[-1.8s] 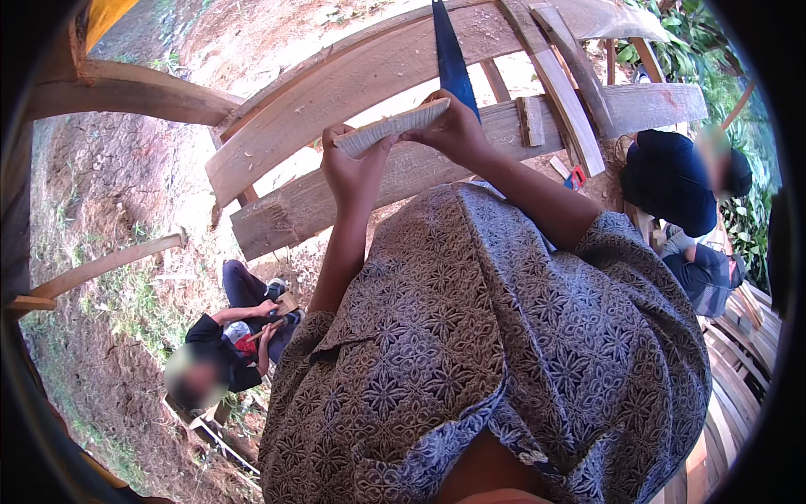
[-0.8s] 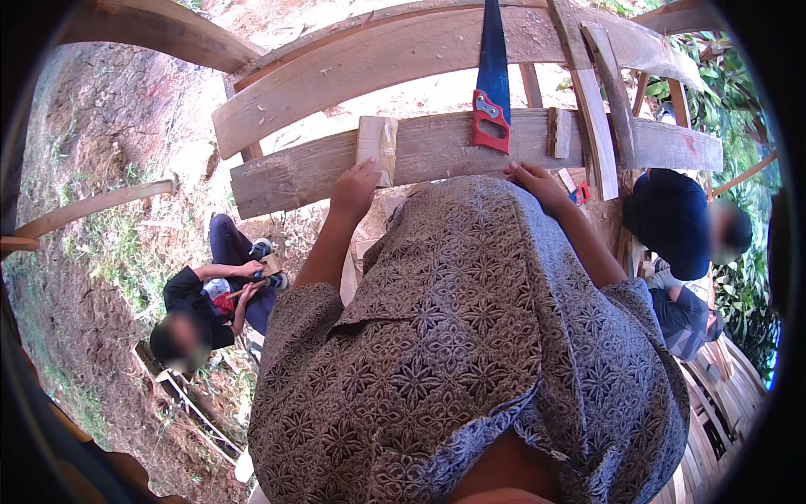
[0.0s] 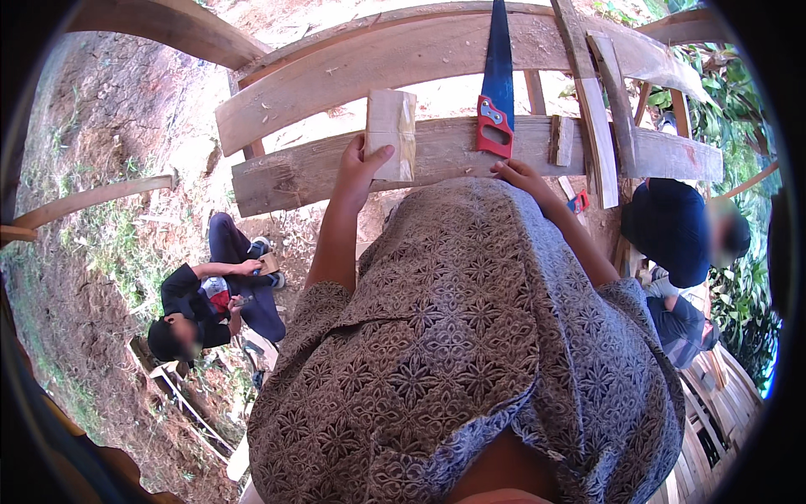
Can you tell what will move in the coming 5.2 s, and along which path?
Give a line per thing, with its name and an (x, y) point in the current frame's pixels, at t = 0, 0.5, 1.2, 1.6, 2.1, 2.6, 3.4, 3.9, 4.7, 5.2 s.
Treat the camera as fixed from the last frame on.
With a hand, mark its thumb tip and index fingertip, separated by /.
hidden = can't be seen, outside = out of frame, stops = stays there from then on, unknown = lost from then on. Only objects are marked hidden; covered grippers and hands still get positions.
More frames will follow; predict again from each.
short pale wooden block: (390, 135) (385, 158) (381, 116) (379, 119) (377, 121) (378, 118) (376, 122) (376, 115) (375, 108) (383, 107)
hand saw with red handle: (497, 83) (497, 83) (497, 83) (495, 85) (527, 78) (430, 94) (464, 82) (374, 98) (366, 99) (360, 113)
left hand: (390, 146)/(385, 136) (381, 173)/(389, 175) (386, 133)/(361, 134) (403, 144)/(360, 135) (399, 147)/(361, 138) (399, 147)/(361, 137) (395, 148)/(361, 142) (401, 144)/(366, 132) (368, 130)/(365, 138) (387, 132)/(375, 142)
right hand: (498, 164)/(492, 171) (501, 167)/(493, 174) (492, 160)/(493, 166) (484, 163)/(483, 143) (532, 135)/(531, 119) (478, 115)/(491, 120) (509, 102)/(530, 100) (412, 102)/(436, 96) (397, 100)/(424, 93) (401, 129)/(421, 123)

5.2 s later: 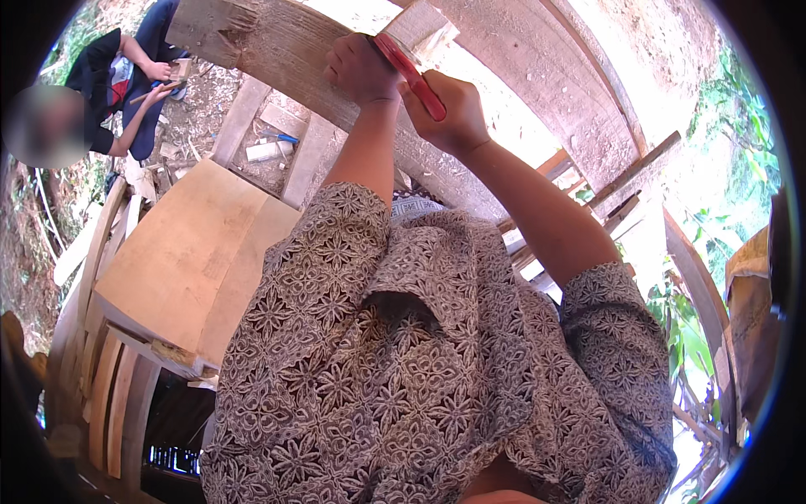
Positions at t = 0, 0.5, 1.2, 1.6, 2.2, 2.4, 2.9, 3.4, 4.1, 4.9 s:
short pale wooden block: (411, 33) (411, 38) (411, 47) (409, 51) (410, 34) (410, 35) (412, 39) (415, 31) (423, 34) (378, 14)
hand saw with red handle: (382, 42) (368, 18) (355, 12) (355, 33) (386, 32) (367, 40) (409, 20) (428, 44) (479, 96) (389, 42)
left hand: (388, 57)/(367, 55) (381, 36)/(365, 35) (390, 49)/(381, 46) (383, 52)/(372, 49) (375, 42)/(362, 41) (378, 44)/(360, 40) (392, 37)/(380, 33) (378, 41)/(365, 39) (387, 41)/(376, 39) (346, 25)/(332, 25)
right hand: (402, 91)/(427, 104) (376, 50)/(401, 49) outside/(294, 1) (331, 21)/(353, 44) (437, 91)/(433, 87) (356, 19)/(370, 25) (417, 8)/(427, 29) (461, 97)/(487, 122) (507, 173)/(528, 192) (410, 92)/(438, 92)

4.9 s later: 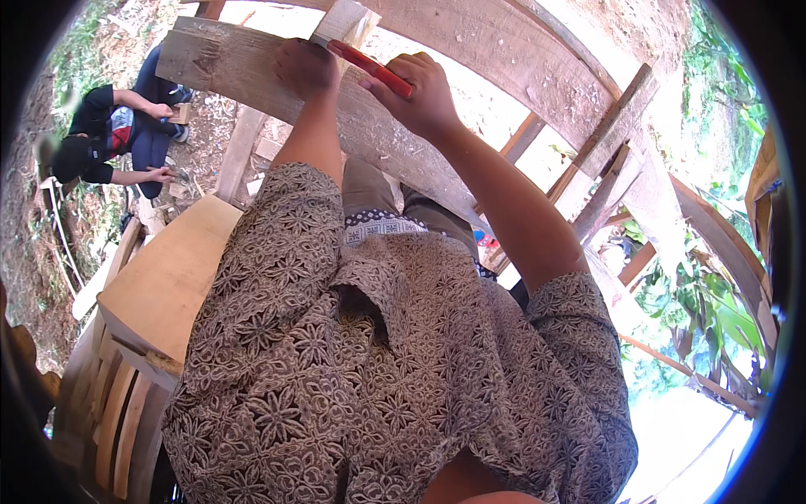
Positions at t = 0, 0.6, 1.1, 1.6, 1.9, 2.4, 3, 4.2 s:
short pale wooden block: (340, 31) (350, 28) (388, 30) (395, 32) (393, 30) (354, 26) (379, 32) (363, 31)
hand saw with red handle: (332, 45) (383, 55) (412, 52) (381, 37) (358, 29) (363, 45) (421, 64) (382, 48)
left hand: (312, 47)/(300, 49) (317, 43)/(307, 43) (362, 45)/(347, 43) (372, 46)/(359, 48) (364, 47)/(348, 47) (320, 42)/(309, 43) (345, 46)/(334, 47) (327, 44)/(317, 45)
right hand: (360, 87)/(389, 83) (418, 99)/(430, 85) (468, 107)/(481, 110) (422, 70)/(454, 92) (389, 57)/(420, 70) (399, 88)/(417, 80) (474, 123)/(498, 142) (420, 98)/(435, 96)

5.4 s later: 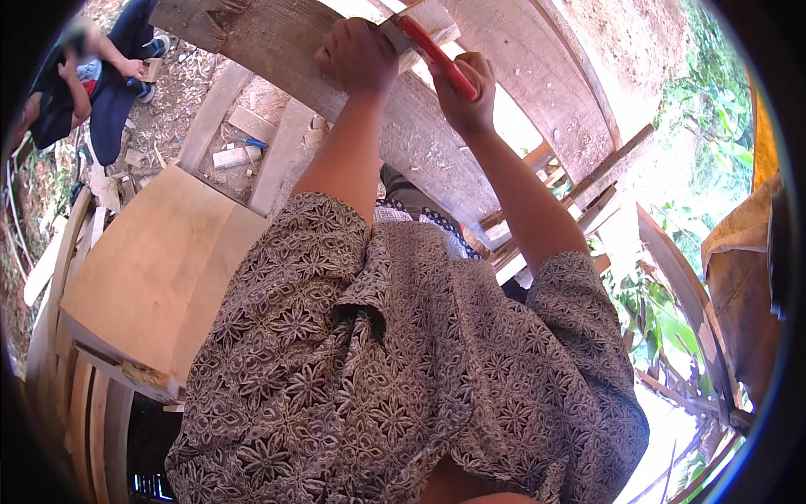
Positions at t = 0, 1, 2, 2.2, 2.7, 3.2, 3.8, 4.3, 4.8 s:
short pale wooden block: (416, 28) (412, 33) (417, 29) (418, 28) (417, 23) (400, 36) (408, 39) (417, 32) (422, 32)
hand saw with red handle: (402, 25) (494, 126) (380, 10) (377, 12) (384, 16) outside outside (447, 44) (458, 64)
left hand: (376, 35)/(365, 28) (368, 28)/(357, 21) (398, 50)/(386, 45) (389, 47)/(378, 42) (372, 33)/(363, 31) (378, 34)/(368, 28) (383, 40)/(378, 32) (374, 35)/(366, 31) (382, 38)/(374, 33)
right hand: (427, 68)/(440, 73) (518, 194)/(519, 196) (398, 28)/(425, 51) (397, 36)/(423, 60) (406, 57)/(416, 61) outside outside (480, 94)/(503, 134) (507, 134)/(529, 180)

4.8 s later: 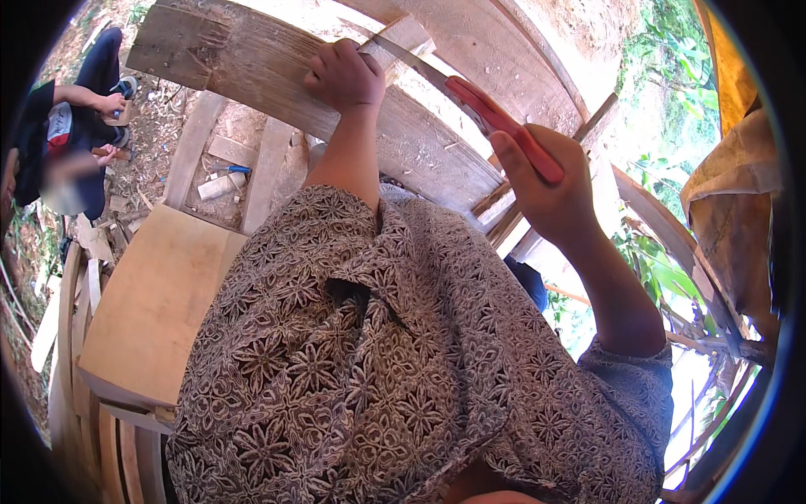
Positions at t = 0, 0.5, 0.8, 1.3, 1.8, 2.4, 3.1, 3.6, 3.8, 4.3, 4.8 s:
short pale wooden block: (394, 45) (396, 40) (389, 55) (442, 109) (450, 100) (363, 62) (336, 106) (357, 107) (362, 104) (371, 96) (386, 44)
hand saw with red handle: (447, 86) (364, 30) (369, 32) (460, 92) (612, 182) (627, 262) (581, 241) (576, 245) (579, 240) (564, 238) (554, 231)
left hand: (358, 55)/(349, 51) (372, 59)/(359, 58) (373, 61)/(357, 53) (401, 131)/(409, 113) (392, 107)/(420, 100) (357, 71)/(350, 77) (334, 83)/(353, 80) (325, 130)/(351, 76) (333, 116)/(362, 66) (331, 97)/(375, 62) (375, 78)/(357, 32)
right hand: (495, 142)/(516, 175) (382, 51)/(402, 69) (384, 60)/(400, 77) (470, 144)/(455, 170) (437, 335)/(444, 250) (604, 304)/(598, 291) (590, 290)/(581, 281) (588, 288)/(580, 279) (596, 285)/(587, 279) (580, 292)/(569, 289) (570, 291)/(563, 286)

